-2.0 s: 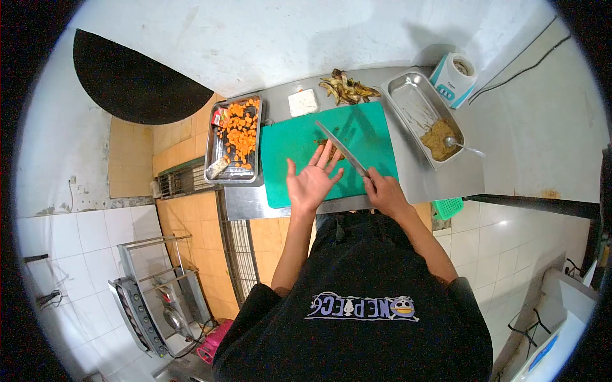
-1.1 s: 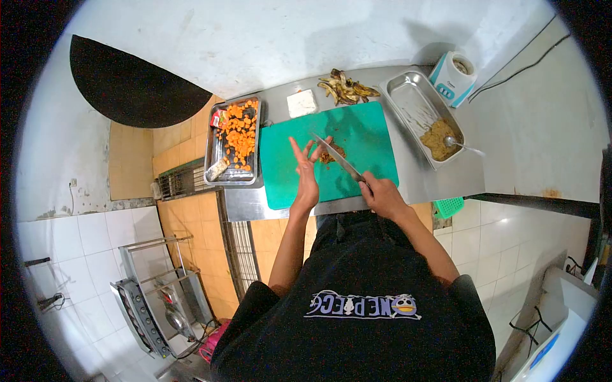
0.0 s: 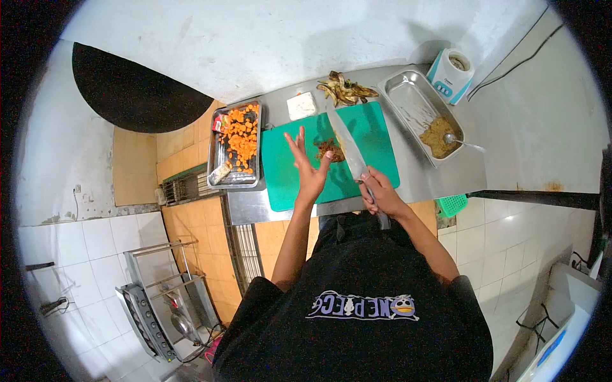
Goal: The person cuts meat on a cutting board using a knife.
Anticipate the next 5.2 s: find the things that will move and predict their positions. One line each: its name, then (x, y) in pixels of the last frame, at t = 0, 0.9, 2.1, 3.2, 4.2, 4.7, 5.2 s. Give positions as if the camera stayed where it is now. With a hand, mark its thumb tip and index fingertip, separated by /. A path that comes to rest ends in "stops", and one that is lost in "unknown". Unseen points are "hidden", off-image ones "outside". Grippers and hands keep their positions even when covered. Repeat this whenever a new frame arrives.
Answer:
large steel kitchen knife: (358, 164) (346, 162) (354, 173) (359, 162) (358, 168) (358, 174) (360, 178)
left hand: (333, 154)/(287, 132) (336, 156)/(287, 133) (344, 167)/(286, 129) (360, 179)/(301, 125) unknown
right hand: (362, 176)/(356, 181) (356, 180)/(361, 178) (363, 183)/(358, 190) (365, 175)/(360, 181) (363, 181)/(362, 183) (363, 187)/(362, 190) (364, 190)/(364, 191)

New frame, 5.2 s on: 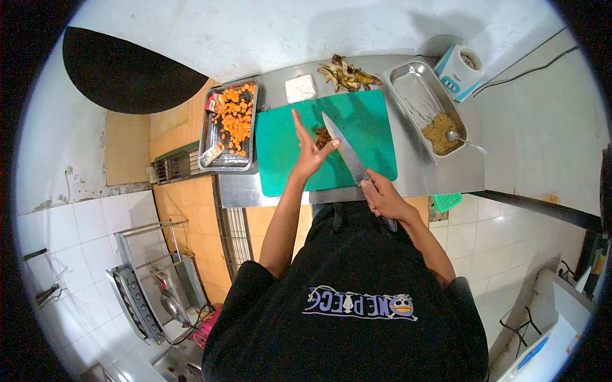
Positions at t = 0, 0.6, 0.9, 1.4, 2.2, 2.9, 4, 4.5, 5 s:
large steel kitchen knife: (358, 170) (359, 176) (362, 177) (368, 166) (363, 171) (363, 176) (371, 170) (353, 161) (358, 161)
right hand: (361, 183)/(361, 184) (361, 187)/(363, 191) (363, 190)/(362, 189) (371, 178)/(367, 178) (364, 182)/(363, 185) (366, 190)/(365, 193) (376, 177)/(367, 178) (357, 165)/(356, 180) (359, 166)/(351, 171)

